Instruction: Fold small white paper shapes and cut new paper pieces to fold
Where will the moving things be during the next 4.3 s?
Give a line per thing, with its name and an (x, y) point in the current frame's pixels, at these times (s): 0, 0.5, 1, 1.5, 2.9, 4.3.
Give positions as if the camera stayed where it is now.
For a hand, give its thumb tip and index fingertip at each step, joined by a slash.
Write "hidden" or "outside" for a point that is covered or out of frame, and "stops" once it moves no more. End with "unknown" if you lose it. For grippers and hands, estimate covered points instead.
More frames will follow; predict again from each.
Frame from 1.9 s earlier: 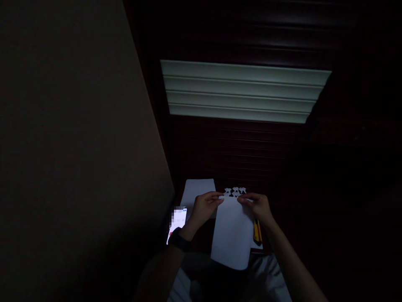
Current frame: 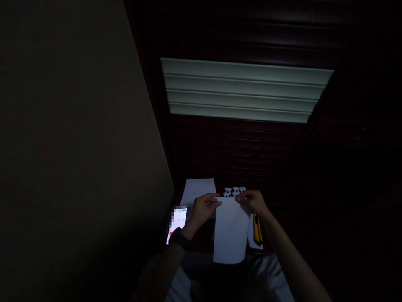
white paper sheet folded in half: (231, 230) (231, 230) (229, 229) (228, 227) (226, 219) (223, 223)
left hand: (221, 202)/(220, 195) (221, 201)/(220, 196) (219, 197)/(218, 195) (216, 195)/(216, 194) (216, 199)/(216, 189) (213, 195)/(211, 187)
right hand: (237, 198)/(237, 198) (237, 198)/(238, 198) (238, 197)/(239, 190) (239, 197)/(238, 198) (244, 192)/(242, 193) (243, 194)/(241, 196)

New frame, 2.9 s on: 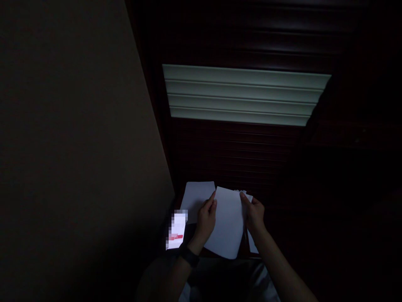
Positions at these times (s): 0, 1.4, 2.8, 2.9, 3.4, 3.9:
white paper sheet folded in half: (227, 223) (224, 227) (229, 231) (228, 230) (228, 234) (228, 256)
left hand: (217, 203)/(217, 193) (214, 198)/(212, 190) (217, 200)/(217, 195) (217, 199)/(217, 194) (214, 200)/(214, 197) (214, 219)/(214, 214)
right hand: (244, 196)/(242, 196) (243, 198)/(242, 200) (244, 196)/(242, 197) (243, 196)/(242, 197) (241, 196)/(241, 199) (240, 217)/(240, 219)

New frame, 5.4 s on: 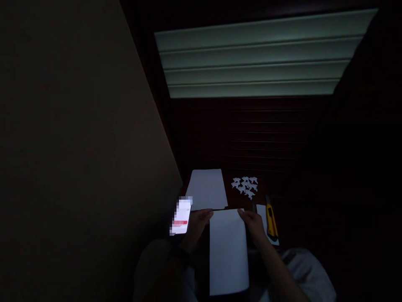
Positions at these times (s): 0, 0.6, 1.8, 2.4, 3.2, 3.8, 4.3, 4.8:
white paper sheet folded in half: (228, 251) (231, 238) (231, 247) (230, 247) (230, 245) (229, 246) (230, 242) (230, 240)
left hand: (212, 212)/(213, 210) (215, 206)/(214, 201) (219, 212)/(220, 210) (219, 211)/(219, 211) (218, 211)/(218, 208) (217, 210)/(218, 209) (215, 208)/(216, 206) (215, 208)/(216, 206)
right hand: (242, 211)/(240, 217) (242, 202)/(240, 207) (237, 212)/(235, 210) (237, 212)/(234, 211) (237, 210)/(235, 209) (236, 210)/(235, 208) (237, 207)/(235, 206) (236, 208)/(234, 210)

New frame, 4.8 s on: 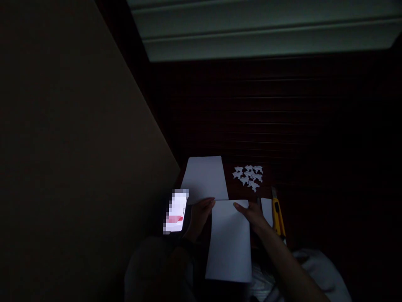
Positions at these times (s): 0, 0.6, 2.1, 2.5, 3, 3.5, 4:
right hand: (238, 205)/(235, 204) (235, 204)/(235, 205) (235, 207)/(234, 204) (238, 204)/(235, 206) (237, 204)/(234, 206) (238, 203)/(235, 205) (244, 199)/(240, 206)

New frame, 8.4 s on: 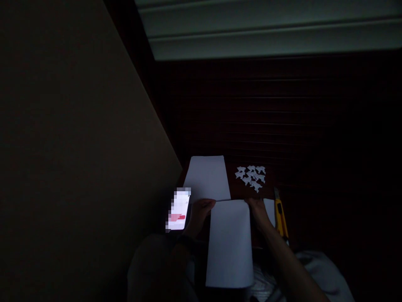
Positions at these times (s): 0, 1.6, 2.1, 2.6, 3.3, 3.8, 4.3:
white paper sheet folded in half: (231, 243) (230, 234) (231, 234) (232, 236) (233, 240) (229, 232) (227, 233)
right hand: (247, 199)/(246, 206) (246, 198)/(242, 205) (244, 199)/(243, 209) (244, 199)/(241, 208) (228, 204)/(221, 200) (229, 199)/(224, 193) (221, 197)/(217, 190)

